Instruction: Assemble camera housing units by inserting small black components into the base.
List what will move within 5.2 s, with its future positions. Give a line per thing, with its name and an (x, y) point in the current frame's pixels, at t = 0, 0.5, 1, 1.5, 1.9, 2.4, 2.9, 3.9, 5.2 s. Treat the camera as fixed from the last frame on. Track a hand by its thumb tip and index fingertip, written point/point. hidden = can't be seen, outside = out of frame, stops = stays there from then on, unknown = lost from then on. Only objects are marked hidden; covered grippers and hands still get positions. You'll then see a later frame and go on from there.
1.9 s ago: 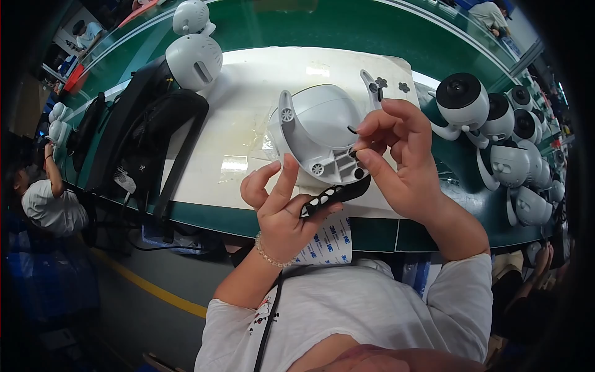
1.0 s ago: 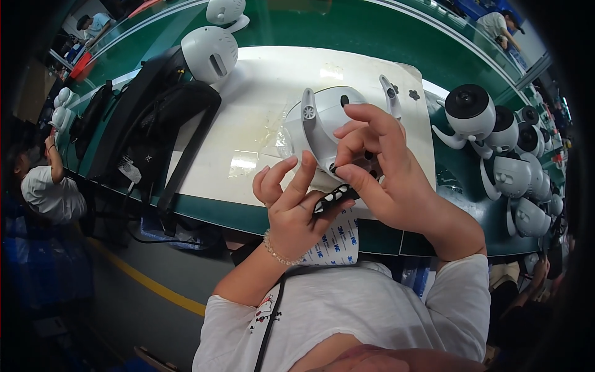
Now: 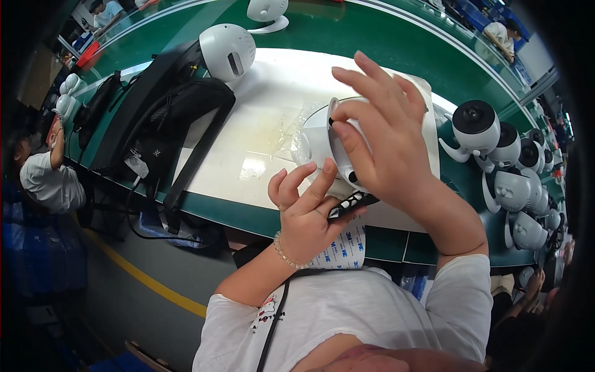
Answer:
white camera housing with crescent base: (337, 141) (363, 135) (415, 36) (442, 54) stops
white camera housing with crescent base: (268, 11) (268, 11) (268, 11) outside (321, 21) (361, 136) (350, 132) (350, 132) (361, 138)
sheet of black adhesive pads: (351, 205) (358, 205) (286, 194) (292, 189) (291, 190) (315, 223) (341, 216) (346, 214) (342, 212)
left hand: (356, 209)/(339, 195) (352, 215)/(328, 208) (288, 203)/(263, 166) (289, 196)/(271, 160) (290, 196)/(275, 167) (310, 235)/(305, 213) (339, 225)/(327, 217) (342, 226)/(333, 215) (342, 210)/(340, 197)
right hand: (349, 129)/(347, 121) (411, 87)/(397, 94) (404, 64)/(407, 61) (294, 41)/(302, 27) (367, 13)/(366, 22) (402, 109)/(389, 107) (371, 220)/(375, 202) (375, 267)/(369, 271) (426, 153)/(442, 109)

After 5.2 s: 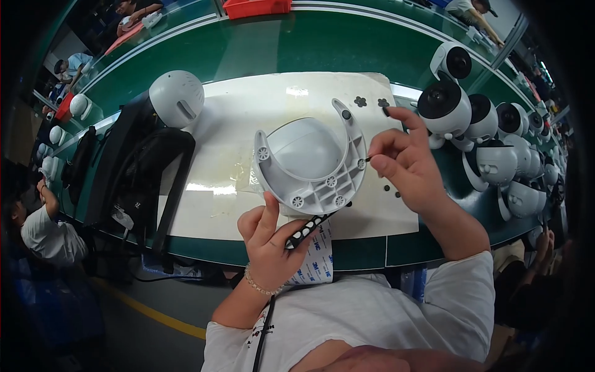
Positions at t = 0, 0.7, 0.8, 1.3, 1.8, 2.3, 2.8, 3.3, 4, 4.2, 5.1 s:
small black round pad: (386, 112) (371, 166) (369, 156) (329, 181) (331, 180) (327, 178) (327, 178) (327, 178) (327, 178) (327, 178) hidden
small black round pad: hidden hidden hidden hidden hidden hidden hidden hidden hidden (377, 167) (320, 137)
left hand: (310, 231)/(303, 220) (307, 227)/(298, 215) (307, 226)/(298, 215) (309, 226)/(300, 215) (310, 225)/(300, 216) (308, 238)/(289, 234) (317, 247)/(293, 245) (318, 246)/(290, 243) (312, 241)/(299, 237) (316, 234)/(298, 230) (317, 220)/(300, 217)
right hand: (377, 159)/(387, 107) (370, 182)/(369, 164) (370, 183)/(369, 158) (335, 185)/(334, 179) (337, 211)/(334, 177) (343, 222)/(344, 191) (341, 245)/(348, 238) (343, 233)/(344, 227) (337, 280)/(331, 282) (349, 214)/(367, 187) (323, 195)/(323, 141)

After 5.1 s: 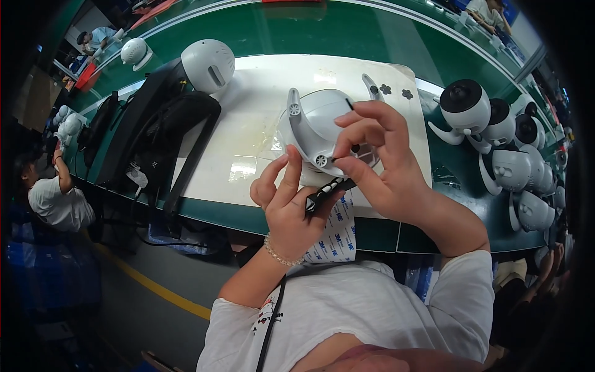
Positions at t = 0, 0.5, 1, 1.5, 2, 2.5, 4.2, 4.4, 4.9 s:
white camera housing with crescent base: (325, 128) (322, 127) (311, 137) (305, 136) (309, 136) (299, 138) (438, 32) stops
white camera housing with crescent base: (464, 108) (464, 108) (464, 108) (464, 108) (464, 108) (464, 108) (469, 102) (429, 110) (319, 125)
sheet of black adhesive pads: (328, 196) (324, 201) (335, 196) (335, 195) (335, 196) (335, 196) (305, 193) (311, 195) (312, 211)
small black round pad: (350, 104) (331, 148) (297, 111) (302, 109) (304, 107) (298, 114) hidden hidden hidden
left hand: (335, 193)/(319, 187) (333, 195)/(322, 186) (337, 196)/(325, 190) (338, 196)/(325, 190) (339, 197)/(325, 191) (340, 195)/(326, 190) (308, 199)/(292, 194) (311, 202)/(292, 196) (309, 220)/(301, 205)
right hand: (346, 163)/(353, 105) (342, 175)/(335, 151) (309, 111)/(309, 107) (315, 115)/(314, 109) (312, 105)/(309, 103) (312, 119)/(305, 106) (446, 133)/(452, 125) (460, 78)/(446, 79) (369, 103)/(362, 89)

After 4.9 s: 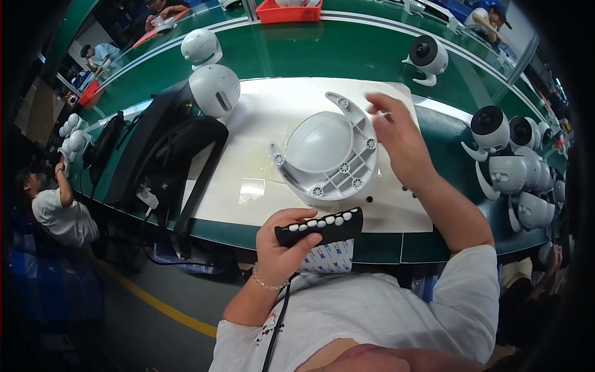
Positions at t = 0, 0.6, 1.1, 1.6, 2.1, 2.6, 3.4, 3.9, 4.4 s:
sheet of black adhesive pads: (320, 229) (329, 229) (328, 232) (327, 232) (330, 238) (329, 241) (324, 234) (319, 234) (284, 226)
left hand: (318, 237)/(309, 223) (329, 238)/(320, 222) (329, 240)/(316, 236) (330, 241)/(316, 237) (331, 244)/(323, 235) (322, 246)/(322, 235) (324, 241)/(315, 232) (321, 242)/(309, 233) (289, 229)/(279, 225)
right hand: (370, 126)/(363, 112) (358, 228)/(353, 214) (370, 225)/(372, 215) (367, 231)/(359, 211) (367, 211)/(358, 220) (374, 235)/(369, 219) (393, 196)/(376, 181) (396, 159)/(389, 151) (314, 72)/(309, 67)

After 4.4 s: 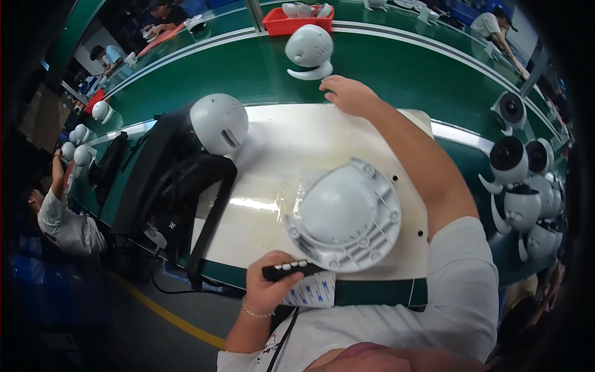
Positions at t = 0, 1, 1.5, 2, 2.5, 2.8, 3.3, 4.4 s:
white camera housing with crescent base: (310, 49) (466, 156) (463, 151) stops
sheet of black adhesive pads: (296, 272) (313, 290) (338, 299) (341, 291) (340, 301) (345, 285) (352, 274) (348, 275)
small black round pad: hidden hidden hidden hidden hidden hidden (388, 215) (382, 236)
small black round pad: hidden hidden hidden hidden hidden hidden (421, 193) (404, 199)
left hand: (300, 275)/(291, 271) (313, 298)/(304, 292) (334, 303)/(324, 288) (339, 293)/(332, 290) (337, 295)/(344, 285) (335, 291)/(337, 283) (338, 279)/(349, 268) (345, 266)/(341, 264)
right hand: (327, 95)/(321, 88) (442, 204)/(450, 182) (371, 296)/(370, 283) (380, 292)/(382, 295) (366, 309)/(372, 314) (374, 311)/(380, 306) (400, 244)/(421, 193) (393, 242)/(409, 199)

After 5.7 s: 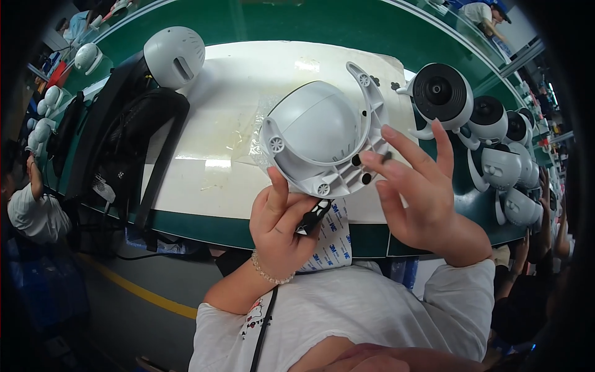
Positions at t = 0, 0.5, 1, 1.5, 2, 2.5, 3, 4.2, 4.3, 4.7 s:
white camera housing with crescent base: (321, 132) (325, 133) (310, 131) (314, 132) (316, 136) (322, 137) (321, 140) (292, 145) (294, 128) (322, 137)
sheet of black adhesive pads: (316, 217) (320, 216) (323, 218) (320, 216) (313, 215) (311, 233) (311, 226) (323, 214) stops
small black round pad: (386, 157) (379, 174) (324, 192) stops
left hand: (312, 208)/(309, 201) (314, 209)/(313, 201) (316, 212)/(318, 203) (315, 208)/(316, 198) (310, 213)/(311, 204) (298, 233)/(310, 213) (296, 237)/(306, 223) (311, 220)/(312, 211) (310, 225)/(315, 212) (315, 216)/(312, 207)
right hand: (393, 177)/(379, 166) (378, 186)/(379, 169) (335, 195)/(339, 183) (337, 204)/(332, 187) (341, 198)/(328, 185) (334, 236)/(328, 236) (329, 258)/(313, 261) (302, 151)/(274, 110) (297, 170)/(253, 162) (361, 124)/(388, 63)

